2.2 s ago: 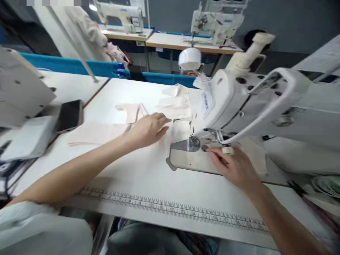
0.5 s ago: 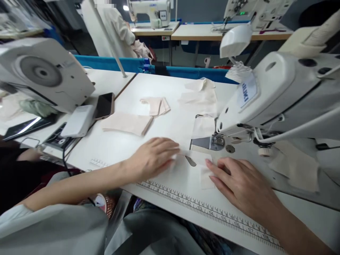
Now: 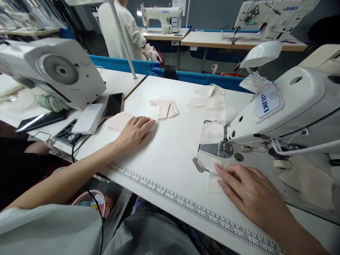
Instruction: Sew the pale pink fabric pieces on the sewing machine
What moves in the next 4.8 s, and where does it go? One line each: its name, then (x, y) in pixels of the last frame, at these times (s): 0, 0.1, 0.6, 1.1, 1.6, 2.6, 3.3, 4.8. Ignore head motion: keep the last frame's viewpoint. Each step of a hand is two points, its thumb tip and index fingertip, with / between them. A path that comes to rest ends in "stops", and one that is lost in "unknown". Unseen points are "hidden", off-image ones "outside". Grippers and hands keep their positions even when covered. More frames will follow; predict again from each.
small pale pink fabric piece: (212, 172) (214, 172) (214, 171) (215, 172) (214, 171) (216, 169) (214, 169) (224, 179)
large pale pink fabric piece: (120, 122) (120, 122) (138, 131) (125, 124) (137, 135) (156, 153) (154, 161) (194, 165)
left hand: (152, 132)/(157, 123) (151, 132)/(155, 123) (141, 122)/(144, 121) (173, 111)/(177, 107) (144, 123)/(143, 125) (170, 193)/(181, 172) (170, 215)/(175, 182) (222, 159)/(219, 163)
right hand: (223, 180)/(216, 166) (224, 181)/(217, 165) (228, 182)/(218, 166) (229, 181)/(218, 167) (231, 185)/(219, 169) (222, 178)/(219, 164) (230, 183)/(220, 170) (234, 193)/(219, 188)

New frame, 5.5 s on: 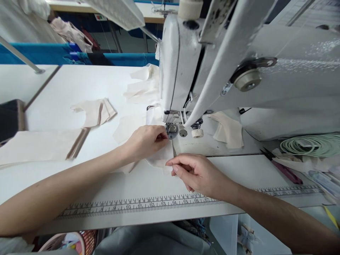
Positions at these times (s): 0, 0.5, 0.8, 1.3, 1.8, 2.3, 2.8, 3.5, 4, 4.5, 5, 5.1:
large pale pink fabric piece: (153, 157) (154, 158) (154, 158) (144, 154) (138, 143) (138, 143) (138, 144) (138, 140) (136, 142) stops
small pale pink fabric piece: (228, 130) (228, 130) (228, 130) (228, 130) (228, 130) (228, 130) (228, 130) (229, 127) (233, 128) (268, 128) (260, 178) (245, 187)
left hand: (163, 139)/(165, 142) (164, 140)/(164, 142) (165, 140)/(164, 142) (149, 141)/(147, 137) (152, 167)/(156, 165) (154, 168)/(158, 168) (159, 172)/(159, 171) (166, 184)/(180, 181) (231, 148)/(234, 148) (232, 142)/(231, 143) (275, 157)/(279, 179) (270, 190)/(246, 188)
right hand: (174, 167)/(167, 169) (178, 158)/(172, 159) (174, 156)/(171, 146) (170, 156)/(166, 146) (177, 154)/(167, 146) (178, 153)/(167, 146) (178, 153)/(168, 146) (239, 137)/(236, 134) (245, 136)/(240, 140) (295, 129)/(283, 125) (330, 216)/outside (292, 214)/(305, 229)

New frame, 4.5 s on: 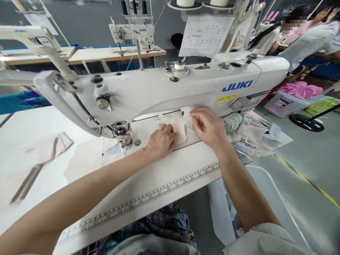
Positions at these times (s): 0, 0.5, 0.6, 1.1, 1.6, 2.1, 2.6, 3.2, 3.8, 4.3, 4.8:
large pale pink fabric piece: (90, 157) (90, 157) (90, 157) (90, 157) (90, 157) (90, 157) (90, 157) (76, 155) (77, 156) (83, 159) (84, 154)
small pale pink fabric piece: (189, 122) (165, 161) (152, 173) (93, 187) (108, 167) (114, 165) (114, 165) (117, 169) (115, 167) (117, 164) (117, 159)
left hand: (174, 139)/(176, 140) (163, 139)/(180, 153) (153, 160)/(157, 167) (97, 178)/(96, 186) (113, 153)/(113, 157) (115, 152)/(117, 155) (116, 152)/(117, 155) (116, 153)/(118, 155) (110, 166)/(117, 160) (117, 172)/(120, 159) (116, 166)/(120, 153)
right hand: (195, 118)/(189, 118) (188, 163)/(176, 165) (177, 172)/(163, 175) (110, 196)/(102, 198) (112, 182)/(109, 185) (118, 180)/(113, 184) (118, 181)/(114, 184) (123, 167)/(122, 159) (124, 168)/(125, 162) (124, 166)/(123, 157) (123, 159)/(122, 151)

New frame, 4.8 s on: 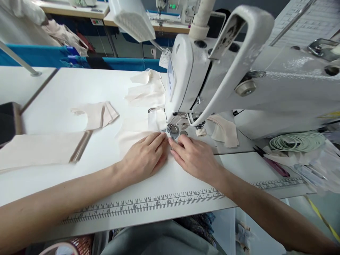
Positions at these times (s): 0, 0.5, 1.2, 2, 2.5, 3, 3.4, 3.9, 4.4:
large pale pink fabric piece: (137, 133) (136, 132) (135, 134) (140, 131) (143, 138) stops
left hand: (166, 154)/(168, 140) (167, 152)/(169, 139) (166, 151)/(167, 140) (167, 150)/(169, 138) (162, 160)/(165, 160) (168, 161)/(170, 158) (164, 159)/(168, 158) (163, 159)/(168, 156) (167, 157)/(169, 156)
right hand: (173, 149)/(169, 139) (174, 147)/(170, 138) (173, 146)/(170, 137) (184, 132)/(188, 136) (179, 156)/(176, 154) (181, 156)/(179, 158) (182, 158)/(180, 161) (183, 161)/(179, 160) (183, 162)/(176, 158)

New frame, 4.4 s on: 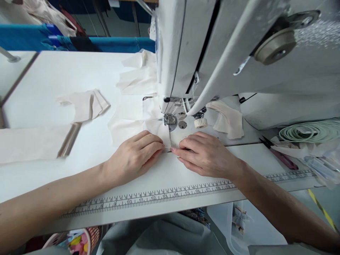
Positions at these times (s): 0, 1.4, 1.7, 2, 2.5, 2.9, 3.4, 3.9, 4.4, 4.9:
large pale pink fabric piece: (134, 127) (135, 126) (135, 126) (135, 128) (133, 128) (133, 128) (133, 126) (133, 125) (131, 116) (129, 110)
small pale pink fabric piece: (164, 133) (165, 132) (165, 132) (165, 133) (164, 133) (164, 133) (163, 132) (162, 130) (156, 118) (154, 110)
left hand: (162, 151)/(165, 150) (164, 152)/(170, 149) (164, 152)/(170, 149) (164, 153)/(169, 150) (163, 153)/(168, 149) (163, 153)/(168, 149) (164, 154)/(166, 152) (163, 152)/(165, 151) (161, 142)/(167, 137) (160, 134)/(165, 127)
right hand: (181, 156)/(173, 151) (180, 157)/(174, 154) (180, 157)/(173, 154) (181, 155)/(173, 153) (183, 152)/(174, 149) (181, 154)/(171, 149) (180, 156)/(172, 152) (179, 152)/(171, 149) (176, 142)/(169, 137) (175, 135)/(168, 128)

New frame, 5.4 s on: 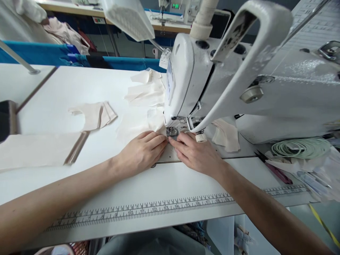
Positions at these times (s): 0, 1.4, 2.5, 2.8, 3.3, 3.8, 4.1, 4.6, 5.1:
small pale pink fabric piece: (91, 115) (91, 115) (90, 120) (89, 120) (136, 192) (166, 165) (166, 162) (163, 161) (154, 157)
left hand: (165, 148)/(168, 143) (165, 144)/(166, 140) (86, 124)/(87, 124) (86, 124)/(88, 127) (137, 169)/(134, 169) (161, 168)/(162, 164) (164, 188)/(167, 177) (167, 220)/(172, 188) (118, 233)/(131, 205)
right hand: (178, 146)/(169, 138) (188, 133)/(190, 140) (185, 151)/(178, 146) (188, 150)/(181, 143) (187, 155)/(179, 152) (176, 169)/(169, 163) (173, 155)/(170, 143) (174, 166)/(164, 157) (168, 175)/(155, 171)

